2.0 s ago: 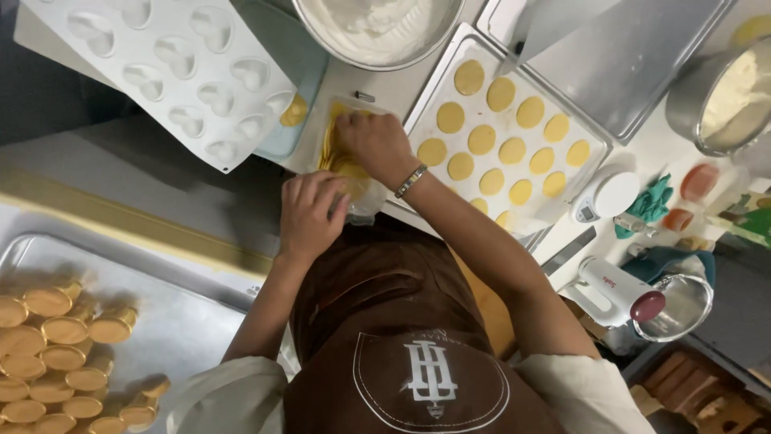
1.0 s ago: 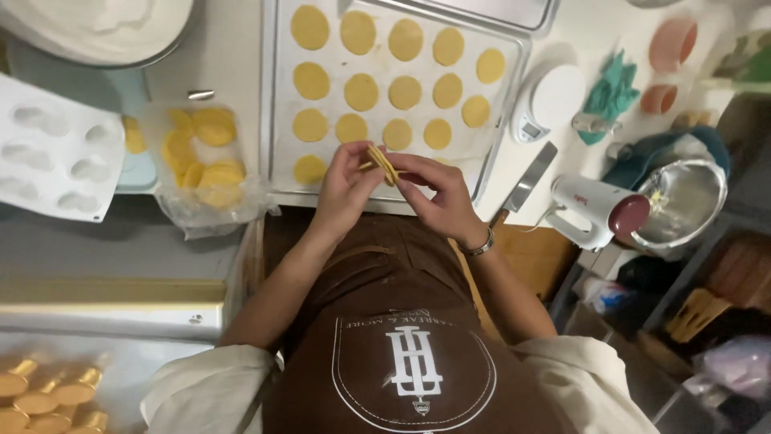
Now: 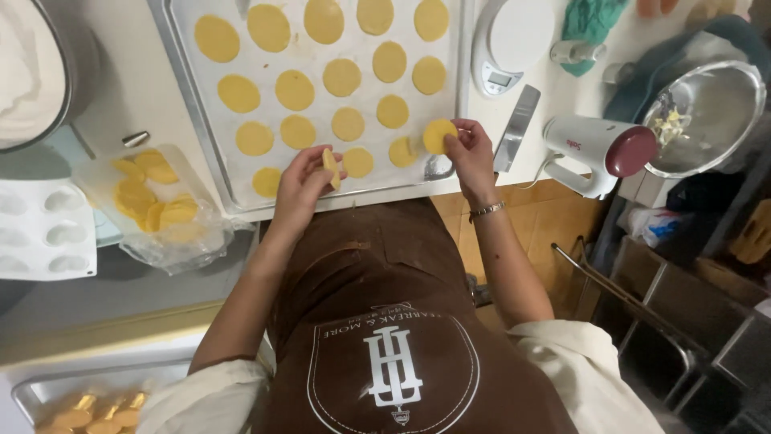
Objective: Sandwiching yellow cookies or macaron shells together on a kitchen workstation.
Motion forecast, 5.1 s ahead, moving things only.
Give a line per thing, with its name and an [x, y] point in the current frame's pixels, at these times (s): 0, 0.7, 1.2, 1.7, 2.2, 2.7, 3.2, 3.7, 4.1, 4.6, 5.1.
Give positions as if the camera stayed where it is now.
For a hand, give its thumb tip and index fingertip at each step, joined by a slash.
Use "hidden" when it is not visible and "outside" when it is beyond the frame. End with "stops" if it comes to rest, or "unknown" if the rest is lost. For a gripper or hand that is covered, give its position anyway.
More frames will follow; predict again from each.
yellow dough disc: [440, 135] [436, 121] [434, 118] stops
yellow dough disc: [330, 168] [329, 173] [287, 96] outside outside outside outside outside outside outside outside
yellow dough disc: [333, 168] [331, 175] [279, 94] outside outside outside outside outside outside outside outside
left hand: [325, 169]/[329, 147] [326, 181]/[330, 156] [278, 102]/[285, 81] outside outside outside outside outside outside outside outside
right hand: [448, 135]/[449, 123] [444, 118]/[447, 111] [323, 43]/[324, 19] outside outside outside outside outside outside outside outside

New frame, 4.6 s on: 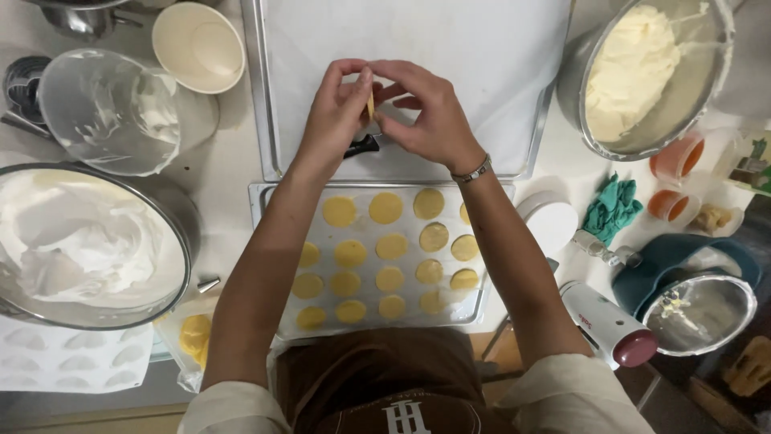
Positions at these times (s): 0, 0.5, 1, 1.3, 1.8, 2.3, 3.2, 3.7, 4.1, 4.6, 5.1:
yellow dough disc: [369, 102] [356, 71] outside outside hidden hidden hidden hidden hidden hidden hidden
yellow dough disc: [371, 102] [366, 70] outside outside [362, 1] [356, 23] stops
yellow dough disc: hidden hidden hidden hidden hidden hidden [247, 339] [341, 133] [338, 72] [334, 67] [320, 62]
yellow dough disc: hidden hidden hidden hidden hidden hidden [250, 338] [346, 132] [343, 71] [340, 66] [372, 47]
left hand: [364, 74]/[371, 73] [364, 92]/[358, 58] outside outside [351, 310]/[343, 289] [229, 367]/[190, 364] [272, 347]/[244, 297] [360, 147]/[332, 96] [358, 86]/[335, 45] [348, 82]/[337, 46] [328, 70]/[318, 39]
right hand: [378, 113]/[368, 67] [373, 96]/[354, 42] outside outside [341, 192]/[335, 187] [211, 321]/[200, 300] [280, 380]/[247, 370] [355, 167]/[343, 139] [356, 102]/[341, 71] [351, 92]/[337, 65] [368, 53]/[373, 41]

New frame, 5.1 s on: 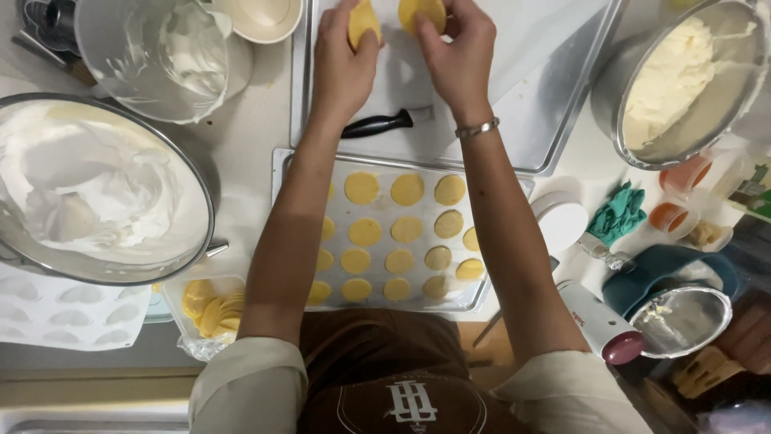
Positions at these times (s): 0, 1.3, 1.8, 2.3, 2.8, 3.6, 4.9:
yellow dough disc: [363, 24] [407, 42] stops
stack of yellow dough discs: hidden hidden hidden [196, 299] [226, 339] [371, 182] [363, 137]
left hand: [369, 33]/outside [391, 147]/[378, 110] [222, 365]/[177, 359] [209, 372]/[160, 381] [243, 337]/[221, 299] [384, 196]/[363, 152] [383, 159]/[359, 113]
right hand: [416, 21]/[423, 9] [518, 157]/[528, 141] [208, 331]/[191, 292] [204, 311]/[216, 297] [246, 377]/[225, 363] [381, 209]/[370, 178] [384, 159]/[368, 129]

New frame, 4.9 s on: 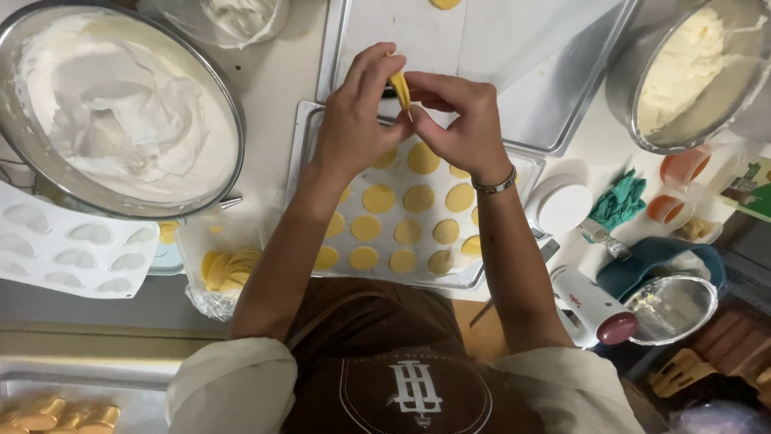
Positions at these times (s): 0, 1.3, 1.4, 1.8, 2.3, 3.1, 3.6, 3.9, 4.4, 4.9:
stack of yellow dough discs: [399, 86] [388, 68] [387, 70] [383, 69] [380, 72] [405, 106] [280, 254] [228, 309] [216, 305] [209, 292]
left hand: [412, 114]/[398, 60] [396, 86]/[387, 31] [395, 84]/[386, 32] [388, 85]/[374, 36] [372, 73]/[367, 34] [395, 117]/[411, 81] [294, 261]/[263, 243] [250, 306]/[210, 296] [235, 306]/[209, 290] [216, 300]/[215, 287]
right hand: [418, 108]/[407, 75] [402, 97]/[399, 62] [399, 98]/[396, 58] [392, 84]/[393, 47] [396, 89]/[399, 49] [417, 108]/[436, 92] [294, 277]/[272, 221] [236, 326]/[200, 295] [220, 305]/[198, 291] [227, 279]/[212, 267]

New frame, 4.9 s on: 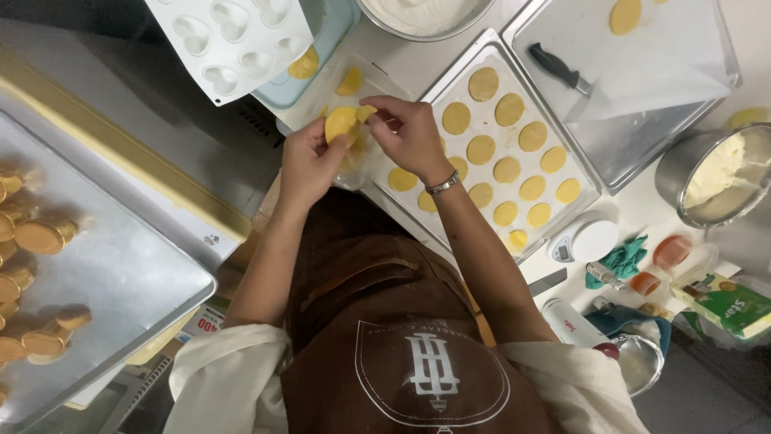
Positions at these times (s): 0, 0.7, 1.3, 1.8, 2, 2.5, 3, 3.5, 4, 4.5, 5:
stack of yellow dough discs: [343, 124] [343, 114] [349, 105] [354, 112] [355, 112] [360, 109] [355, 109] [353, 103] [357, 100] [360, 97] [367, 103]
left hand: [343, 136]/[348, 124] [350, 128]/[353, 119] [346, 119]/[350, 105] [358, 127]/[350, 89] [358, 126]/[350, 87] [362, 127]/[355, 82] [361, 121]/[355, 87] [360, 117]/[356, 83] [365, 113]/[357, 76] [351, 113]/[348, 63] [360, 131]/[365, 97]
right hand: [374, 118]/[365, 101] [359, 124]/[358, 102] [358, 137]/[354, 98] [368, 135]/[353, 99] [369, 136]/[357, 98] [373, 133]/[362, 94] [368, 132]/[360, 102] [363, 137]/[359, 98] [368, 132]/[364, 94] [379, 109]/[382, 77] [377, 113]/[375, 80]

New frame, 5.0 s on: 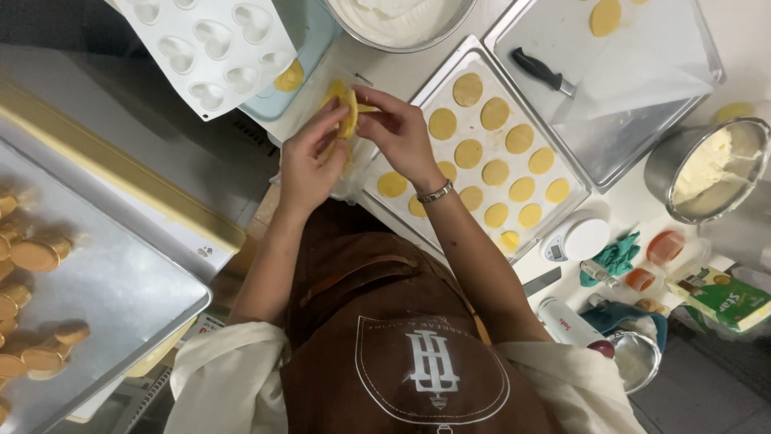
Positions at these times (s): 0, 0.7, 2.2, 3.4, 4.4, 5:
left hand: [343, 141]/[346, 107] [358, 142]/[334, 101] [349, 111]/[341, 89] [342, 116]/[343, 97] [351, 126]/[338, 91] [329, 136]/[325, 129]
right hand: [360, 122]/[357, 90] [367, 126]/[359, 111] [362, 122]/[364, 104] [372, 105]/[364, 88] [354, 130]/[350, 93] [365, 126]/[353, 105]

